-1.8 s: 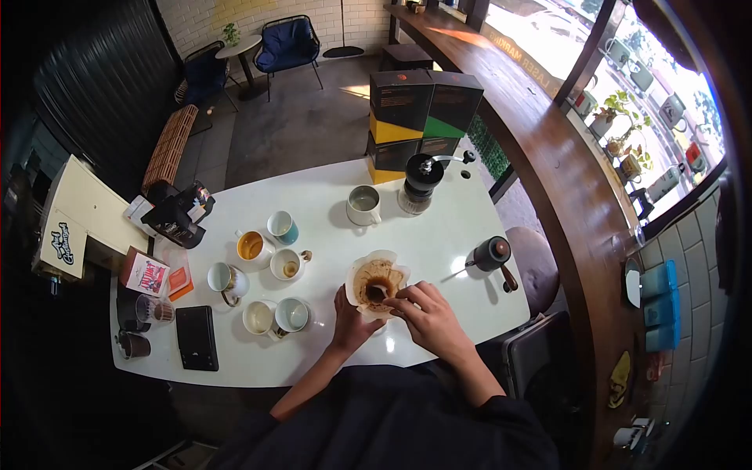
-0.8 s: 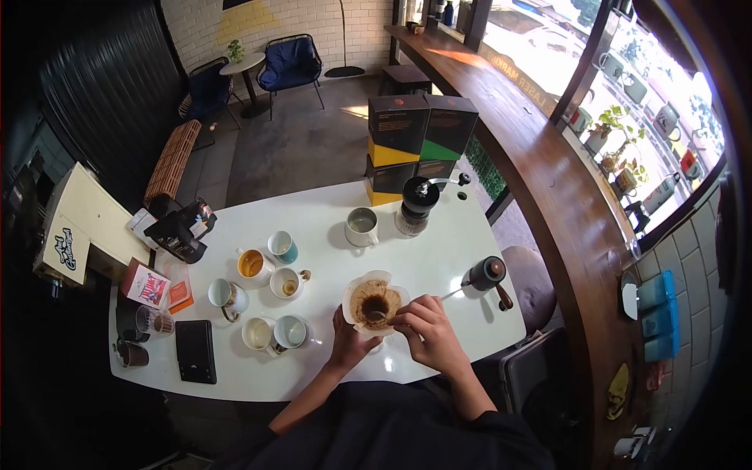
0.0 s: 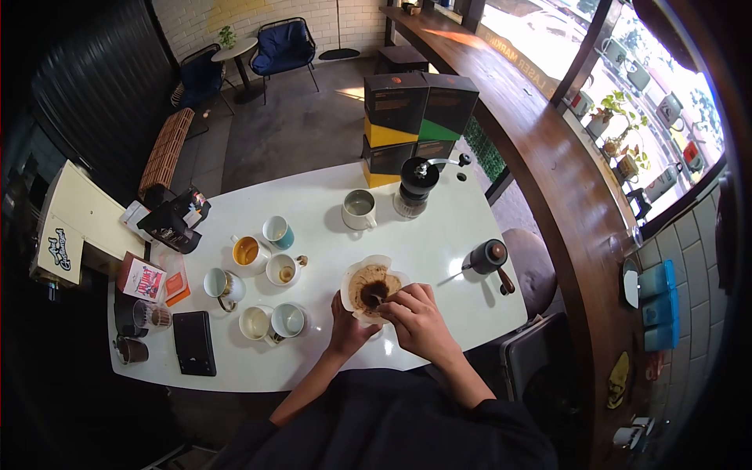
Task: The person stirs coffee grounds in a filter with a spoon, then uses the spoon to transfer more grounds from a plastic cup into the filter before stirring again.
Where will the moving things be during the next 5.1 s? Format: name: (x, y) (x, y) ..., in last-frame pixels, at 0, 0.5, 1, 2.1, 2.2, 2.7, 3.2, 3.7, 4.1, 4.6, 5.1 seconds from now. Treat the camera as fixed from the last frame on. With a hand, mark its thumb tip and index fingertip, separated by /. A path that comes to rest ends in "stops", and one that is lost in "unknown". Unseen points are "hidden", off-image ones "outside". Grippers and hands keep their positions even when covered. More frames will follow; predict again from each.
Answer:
left hand: (384, 327)/(367, 292) (385, 323)/(372, 292) (385, 324)/(372, 291) (390, 317)/(376, 288) stops
right hand: (392, 317)/(382, 310) (395, 314)/(389, 307) (395, 318)/(384, 307) (400, 317)/(392, 309) (399, 318)/(392, 309) (396, 314)/(396, 302) (386, 318)/(387, 307) (388, 315)/(389, 309) (392, 316)/(393, 309) (396, 321)/(397, 312) (397, 312)/(397, 302)

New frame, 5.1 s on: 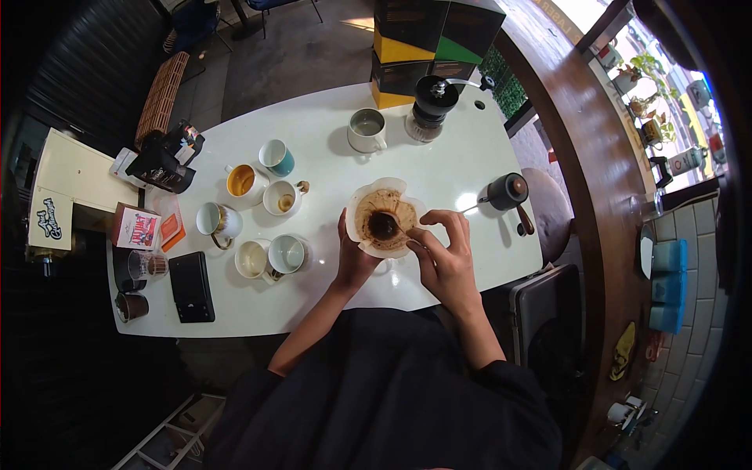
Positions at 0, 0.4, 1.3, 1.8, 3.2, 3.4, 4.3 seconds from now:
left hand: (399, 244)/(392, 219) (397, 244)/(389, 219) (394, 245)/(387, 221) (394, 249)/(382, 219) (392, 251)/(367, 211) (392, 251)/(370, 212) (394, 248)/(377, 213)

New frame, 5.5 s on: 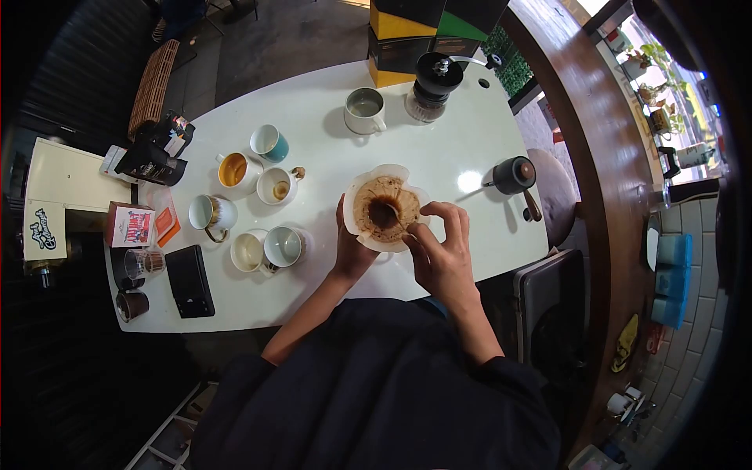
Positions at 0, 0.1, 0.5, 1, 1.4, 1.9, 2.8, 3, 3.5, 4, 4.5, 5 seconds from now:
metal spoon: (397, 222) (397, 222) (394, 226) (395, 225) (395, 226) (397, 230) (395, 235) (397, 234) (395, 233) (395, 234) (395, 238) (389, 241)
right hand: (410, 239)/(411, 231) (409, 238)/(411, 232) (401, 246)/(408, 236) (404, 245)/(409, 236) (403, 249)/(410, 240) (409, 251)/(412, 244) (403, 253)/(409, 245) (407, 256)/(413, 247) (402, 258)/(408, 246) (399, 257)/(407, 245) (396, 264)/(403, 253) (390, 270)/(395, 254)

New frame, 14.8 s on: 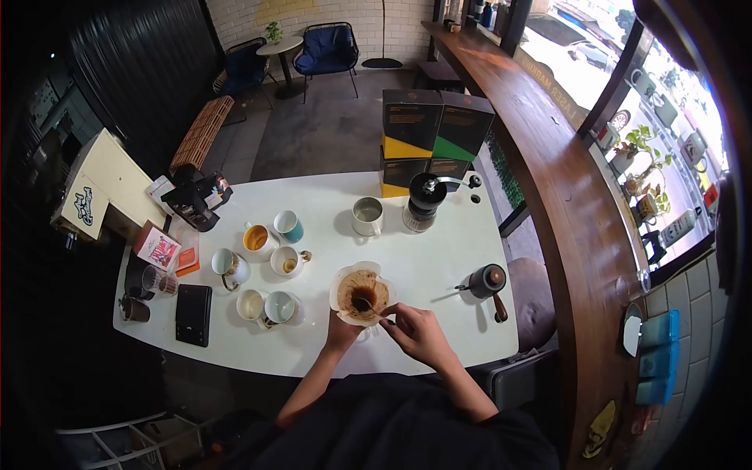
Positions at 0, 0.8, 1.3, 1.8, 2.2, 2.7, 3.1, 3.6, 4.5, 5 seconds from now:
metal spoon: (372, 309) (373, 304) (374, 304) (372, 302) (374, 303) (384, 294) (384, 298) (384, 292) (398, 295) (376, 307)
left hand: (381, 317)/(365, 289) (376, 315)/(362, 289) (379, 315)/(362, 288) (379, 313)/(365, 288) (380, 313)/(365, 288) (378, 314)/(358, 285) (378, 312)/(362, 286) (378, 317)/(351, 284) (360, 331)/(326, 301) (314, 348)/(309, 344)
right hand: (384, 324)/(385, 316) (380, 312)/(385, 305) (384, 308)/(387, 304) (384, 303)/(384, 303) (388, 304)/(389, 304) (408, 285)/(401, 297) (403, 293)/(402, 298) (411, 282)/(404, 293) (426, 286)/(417, 296) (410, 294)/(399, 304)

